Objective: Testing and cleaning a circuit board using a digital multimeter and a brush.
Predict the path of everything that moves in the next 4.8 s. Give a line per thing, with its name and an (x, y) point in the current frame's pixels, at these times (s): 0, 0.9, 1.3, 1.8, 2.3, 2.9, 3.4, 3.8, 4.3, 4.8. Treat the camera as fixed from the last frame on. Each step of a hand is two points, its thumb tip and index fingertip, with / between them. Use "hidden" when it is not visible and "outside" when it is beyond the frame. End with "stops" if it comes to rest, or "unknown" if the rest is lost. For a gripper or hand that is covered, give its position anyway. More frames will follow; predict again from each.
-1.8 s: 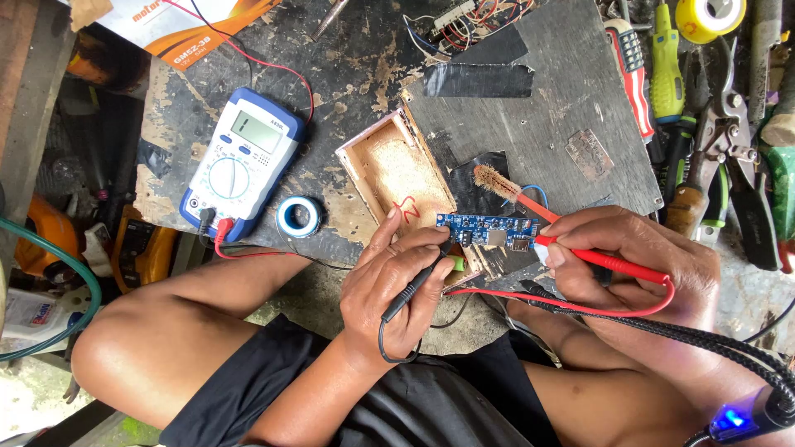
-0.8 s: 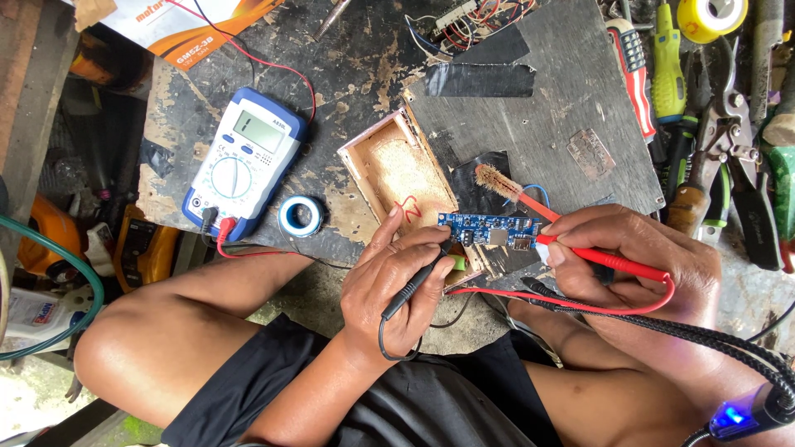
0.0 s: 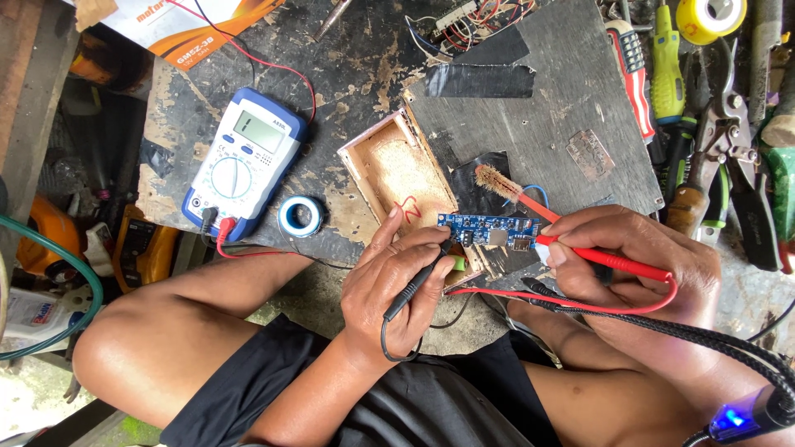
black multimeter probe: (416, 284) (416, 284) (416, 285) (426, 290) (442, 285) stops
left hand: (451, 262)/(438, 255) (452, 262)/(435, 258) (452, 263)/(435, 259) (467, 270)/(454, 255) (479, 272)/(469, 260) stops
right hand: (534, 270)/(566, 247) (550, 268)/(571, 254) (551, 265)/(570, 254) (550, 261)/(571, 254) (553, 262)/(571, 253) (549, 263)/(567, 252) (558, 261)/(577, 255) (553, 263)/(573, 252) (548, 259)/(569, 249) (545, 256)/(571, 246)

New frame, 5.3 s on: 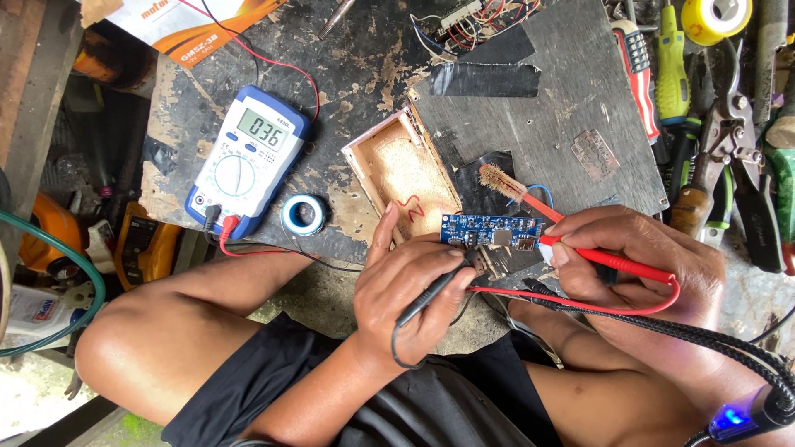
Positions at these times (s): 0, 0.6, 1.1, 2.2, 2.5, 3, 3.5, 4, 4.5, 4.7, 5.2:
black multimeter probe: (431, 293) (416, 287) (419, 286) (407, 291) stops
left hand: (473, 272)/(459, 260) (452, 265)/(437, 258) (455, 265)/(441, 259) (445, 268)/(433, 261) stops

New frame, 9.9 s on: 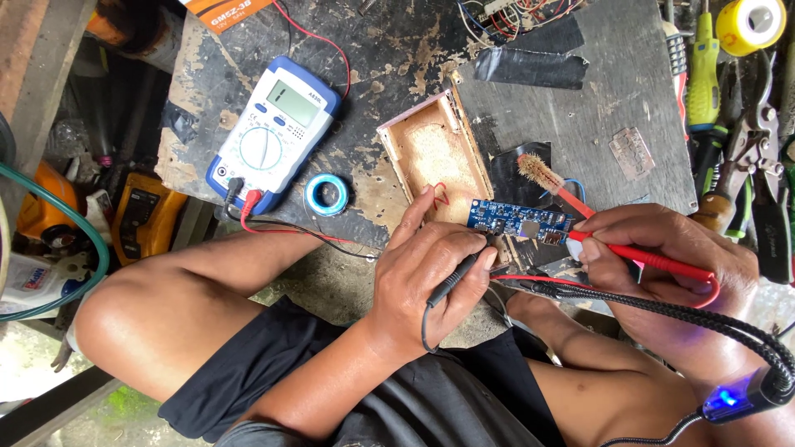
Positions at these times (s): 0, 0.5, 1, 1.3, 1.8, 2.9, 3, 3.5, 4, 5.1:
black multimeter probe: (455, 277) (451, 278) (451, 276) (452, 275) (453, 275) (452, 276) (452, 276) (468, 283) stops
left hand: (491, 253)/(482, 246) (492, 255)/(480, 249) (490, 254)/(481, 248) (491, 256)/(481, 249) (491, 256)/(481, 249) (490, 256)/(481, 250) (492, 257)/(482, 248) (505, 257)/(496, 251) stops
right hand: (585, 253)/(607, 243) (584, 253)/(605, 243) (583, 253)/(605, 242) (584, 252)/(605, 243) (585, 253)/(606, 245) (591, 268)/(610, 246) (587, 255)/(608, 242) (575, 271)/(597, 246) (580, 265)/(597, 245) (593, 254)/(608, 245)

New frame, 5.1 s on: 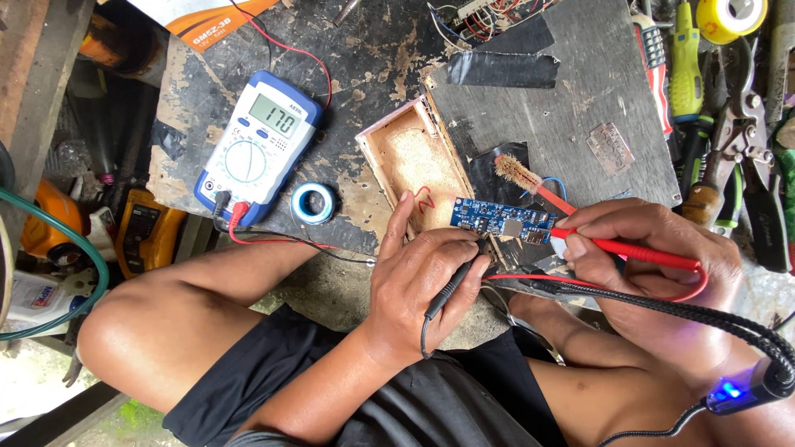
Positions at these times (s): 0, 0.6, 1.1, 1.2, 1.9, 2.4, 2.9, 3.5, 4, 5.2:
right hand: (571, 251)/(586, 242) (562, 260)/(577, 241) (563, 258)/(576, 239) (565, 256)/(577, 241) (557, 260)/(577, 239) (558, 259)/(578, 240) (558, 262)/(578, 240) (558, 262)/(578, 240) (548, 267)/(576, 239) (548, 275)/(577, 242)

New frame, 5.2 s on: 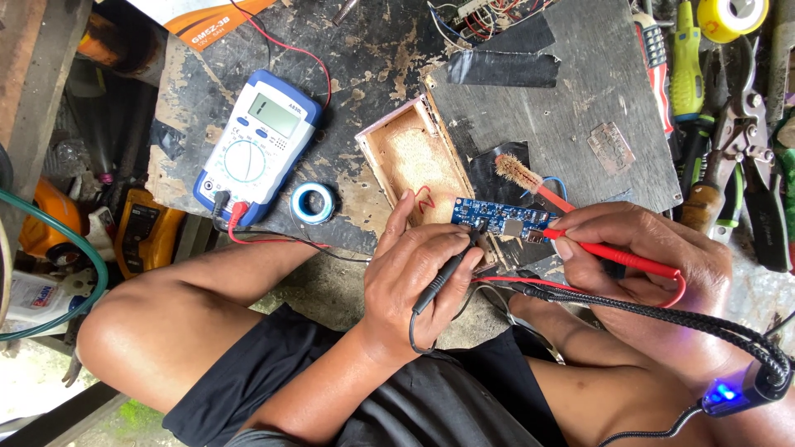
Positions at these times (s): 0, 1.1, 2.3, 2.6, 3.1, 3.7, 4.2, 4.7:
black multimeter probe: (440, 279) (434, 282) (430, 277) (430, 277) (431, 279) (430, 278) (432, 278) (413, 308)
left hand: (478, 256)/(467, 244) (472, 258)/(460, 249) (466, 247)/(456, 239) (466, 247)/(456, 239) (466, 247)/(456, 239) (466, 247)/(455, 238) (468, 248)/(457, 237) (458, 273)/(448, 259)
right hand: (549, 274)/(577, 241) (553, 270)/(576, 240) (561, 262)/(572, 241) (560, 260)/(573, 242) (554, 270)/(574, 243) (558, 261)/(574, 240) (550, 269)/(573, 241) (563, 253)/(575, 244)

